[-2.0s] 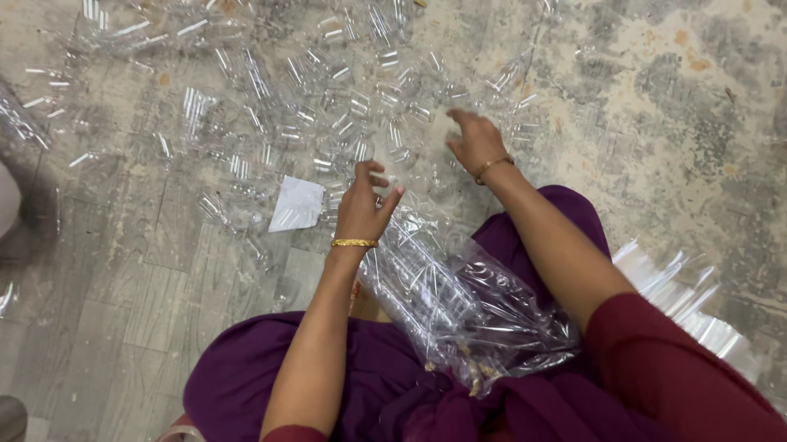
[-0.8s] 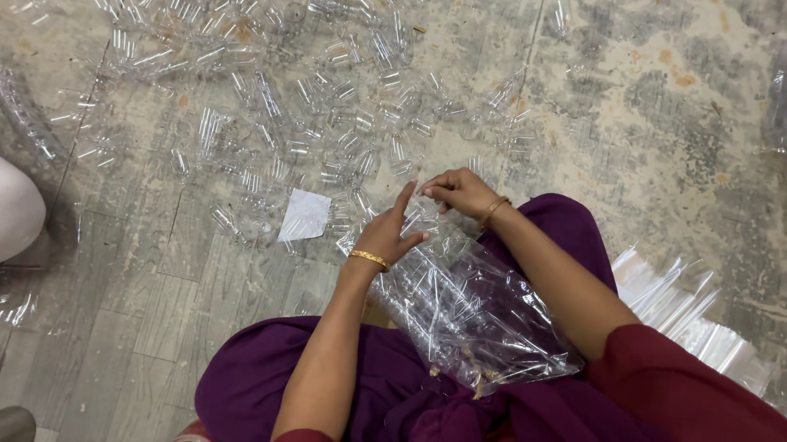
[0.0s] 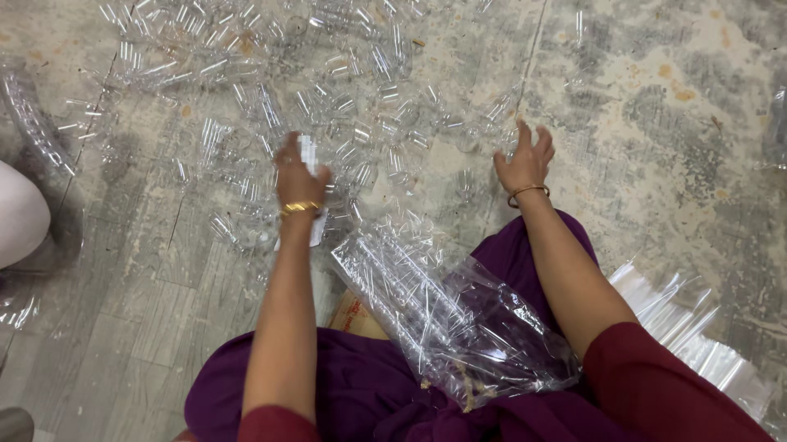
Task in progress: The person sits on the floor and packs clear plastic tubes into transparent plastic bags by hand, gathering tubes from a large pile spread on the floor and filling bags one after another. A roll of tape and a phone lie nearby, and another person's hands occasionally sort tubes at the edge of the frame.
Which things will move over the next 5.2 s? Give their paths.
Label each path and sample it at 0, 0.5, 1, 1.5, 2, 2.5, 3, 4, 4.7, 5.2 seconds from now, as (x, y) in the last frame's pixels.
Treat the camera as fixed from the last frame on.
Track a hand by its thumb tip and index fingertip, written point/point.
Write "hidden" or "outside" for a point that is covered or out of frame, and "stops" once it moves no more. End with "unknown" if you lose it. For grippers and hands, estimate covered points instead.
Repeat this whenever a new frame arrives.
stack of clear plastic tubes: (418, 224) (412, 228) (406, 231) (395, 213) (393, 200) (366, 196) (360, 201) (392, 195) (407, 180) (366, 134)
left hand: (328, 163)/(292, 120) (408, 193)/(387, 151) (375, 212)/(403, 196) (393, 219)/(390, 186) (399, 237)/(384, 204) (351, 232)/(340, 200) (337, 235)/(329, 204) (354, 233)/(355, 200) (372, 236)/(366, 205) (383, 207)/(361, 173)
right hand: (491, 147)/(516, 113) (475, 180)/(465, 158) (436, 200)/(423, 172) (441, 183)/(433, 156) (408, 176)/(406, 159) (405, 148)/(401, 146) (422, 159)/(424, 153) (442, 180)/(419, 150) (454, 148)/(444, 136) (455, 192)/(451, 165)

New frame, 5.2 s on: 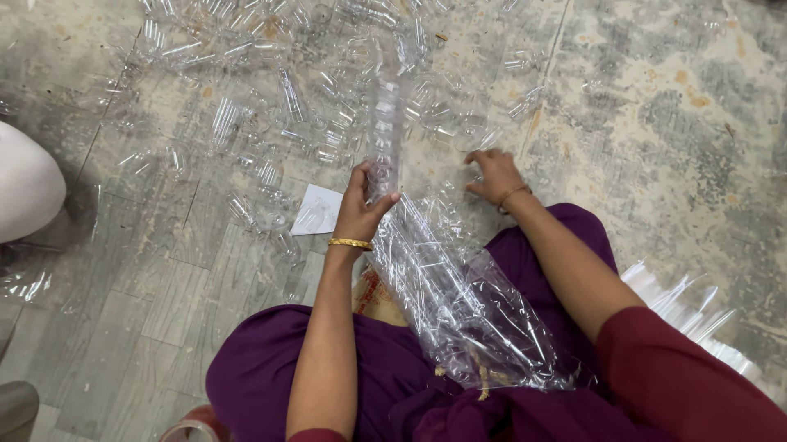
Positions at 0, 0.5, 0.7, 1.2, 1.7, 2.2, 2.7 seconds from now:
clear plastic bag with rows of tubes: (462, 301) (462, 301) (462, 301) (441, 280) (465, 263) (497, 269) (490, 286)
stack of clear plastic tubes: (386, 123) (395, 142) (453, 150) (614, 208) (587, 312) (570, 279) (489, 250)
left hand: (400, 197)/(379, 162) (428, 210)/(415, 169) (468, 241)/(447, 199) (491, 285)/(491, 270) (584, 283)/(615, 245) (645, 340)/(668, 294) (670, 377)/(717, 325)
right hand: (468, 188)/(465, 160) (429, 229)/(423, 189) (482, 232)/(491, 193) (610, 288)/(628, 249) (635, 366)/(644, 329) (622, 332)/(632, 303) (551, 305)/(558, 259)

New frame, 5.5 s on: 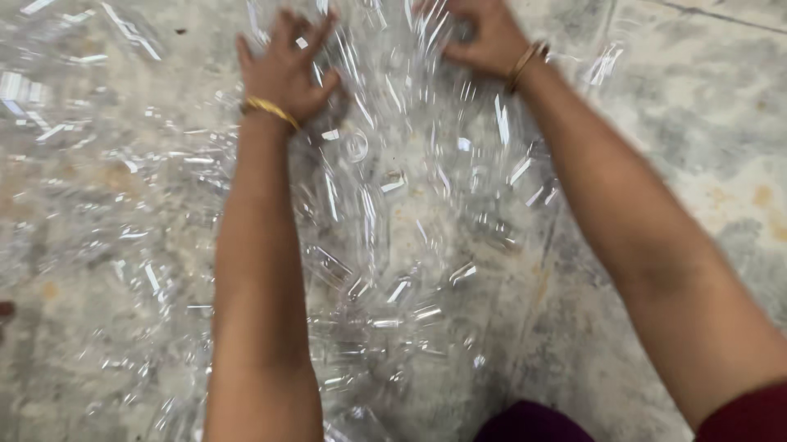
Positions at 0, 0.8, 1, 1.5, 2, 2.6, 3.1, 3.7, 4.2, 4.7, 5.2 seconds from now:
stack of clear plastic tubes: hidden hidden hidden hidden hidden hidden hidden outside outside (354, 429) (390, 408)
left hand: (346, 89)/(341, 29) (188, 349)/(135, 336) (258, 344)/(194, 316) (338, 414)/(328, 388) outside outside (367, 421)/(361, 405) outside/(286, 412) outside/(359, 396) (372, 437)/(346, 390) outside/(379, 413)
right hand: (430, 68)/(422, 25) (540, 242)/(580, 199) (446, 318)/(473, 259) outside outside (459, 398)/(466, 348) (476, 386)/(487, 352) (466, 389)/(463, 358) (442, 397)/(442, 372) (454, 340)/(447, 329) (424, 376)/(417, 365)

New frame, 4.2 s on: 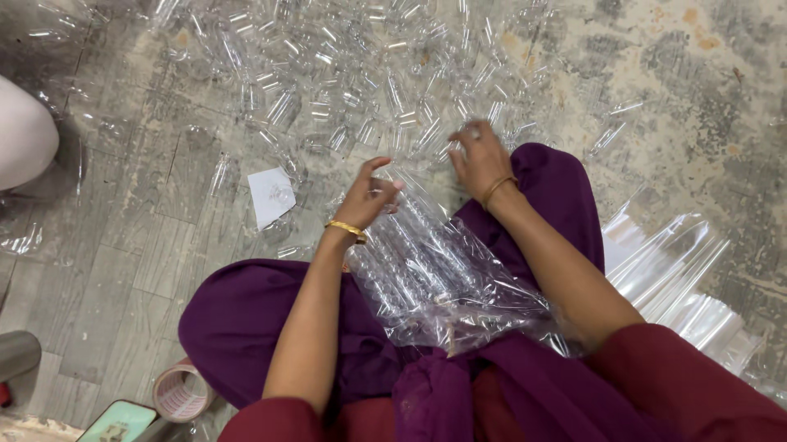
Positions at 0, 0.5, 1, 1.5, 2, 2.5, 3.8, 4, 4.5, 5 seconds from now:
stack of clear plastic tubes: (389, 187) (382, 174) (410, 165) (406, 171) (410, 158) (409, 150) (395, 152) (394, 151) (403, 151) (408, 153)
left hand: (402, 187)/(387, 157) (396, 175)/(378, 147) (420, 197)/(404, 149) (409, 197)/(390, 165) (394, 196)/(378, 164) (398, 195)/(381, 158) (379, 184)/(363, 149) (371, 189)/(362, 154) (379, 192)/(371, 157) (372, 196)/(369, 161)
right hand: (450, 157)/(450, 145) (460, 141)/(456, 128) (436, 157)/(431, 149) (444, 163)/(426, 126) (465, 133)/(463, 127) (451, 119)/(442, 112) (480, 133)/(474, 110) (470, 130)/(466, 114) (452, 132)/(445, 117) (461, 138)/(448, 108)

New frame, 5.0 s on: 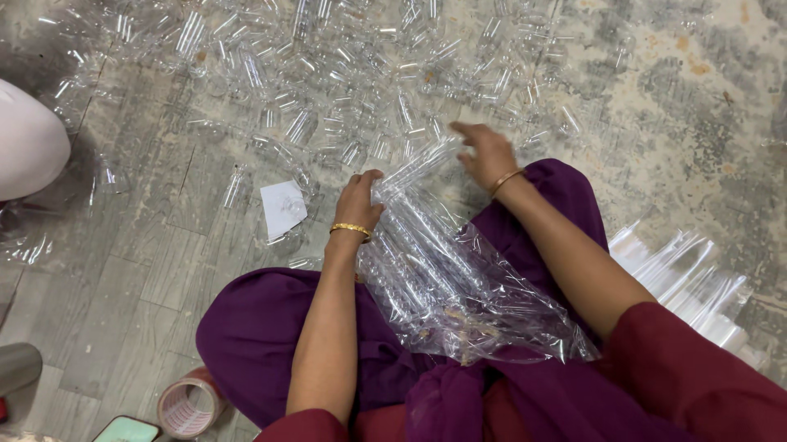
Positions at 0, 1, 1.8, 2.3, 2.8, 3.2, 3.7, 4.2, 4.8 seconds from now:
clear plastic bag with rows of tubes: (460, 285) (460, 285) (460, 285) (460, 285) (427, 252) (499, 250) (519, 257) (493, 257) (553, 213)
stack of clear plastic tubes: (416, 167) (421, 168) (443, 144) (547, 99) (699, 235) (646, 290) (549, 210) hidden hidden
left hand: (379, 209)/(377, 174) (374, 203)/(372, 169) (392, 203)/(387, 165) (511, 209)/(491, 161) (538, 252)/(548, 231) (682, 282)/(680, 258) (783, 333)/(780, 305) (712, 272)/(711, 245) (556, 345)/(569, 327)
right hand: (467, 154)/(454, 125) (503, 154)/(475, 158) (520, 114)/(533, 53) (506, 196)/(514, 159) (632, 294)/(643, 262) (662, 357)/(692, 322) (614, 273)/(622, 241) (698, 207)/(701, 184) (681, 139)/(679, 135)

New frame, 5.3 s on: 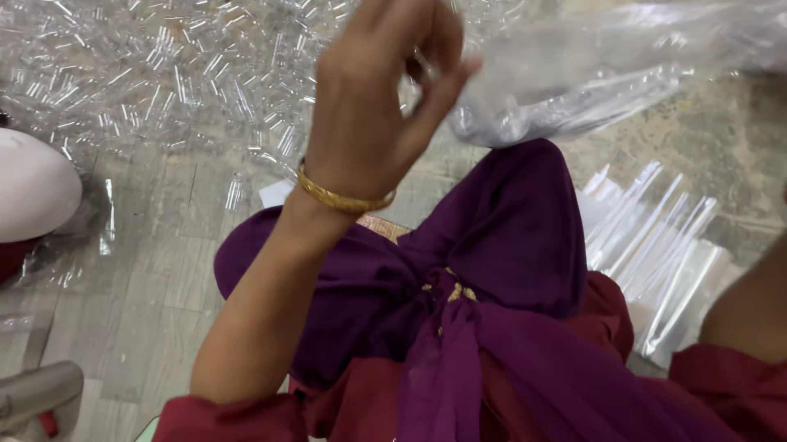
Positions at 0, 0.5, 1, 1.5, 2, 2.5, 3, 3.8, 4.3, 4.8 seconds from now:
clear plastic bag with rows of tubes: (555, 274) (609, 421) (507, 245) outside outside outside outside hidden hidden hidden
empty clear plastic bag: hidden hidden hidden hidden hidden hidden hidden (434, 93) (431, 141) (406, 140)
left hand: (489, 43)/(461, 35) (475, 366)/(525, 399) (439, 238)/(434, 227) (612, 308)/(705, 264) (542, 178)/(527, 162) (547, 168)/(536, 158) (559, 179)/(541, 176) (361, 160)/(375, 155) (379, 152)/(394, 149) (372, 154)/(375, 144)

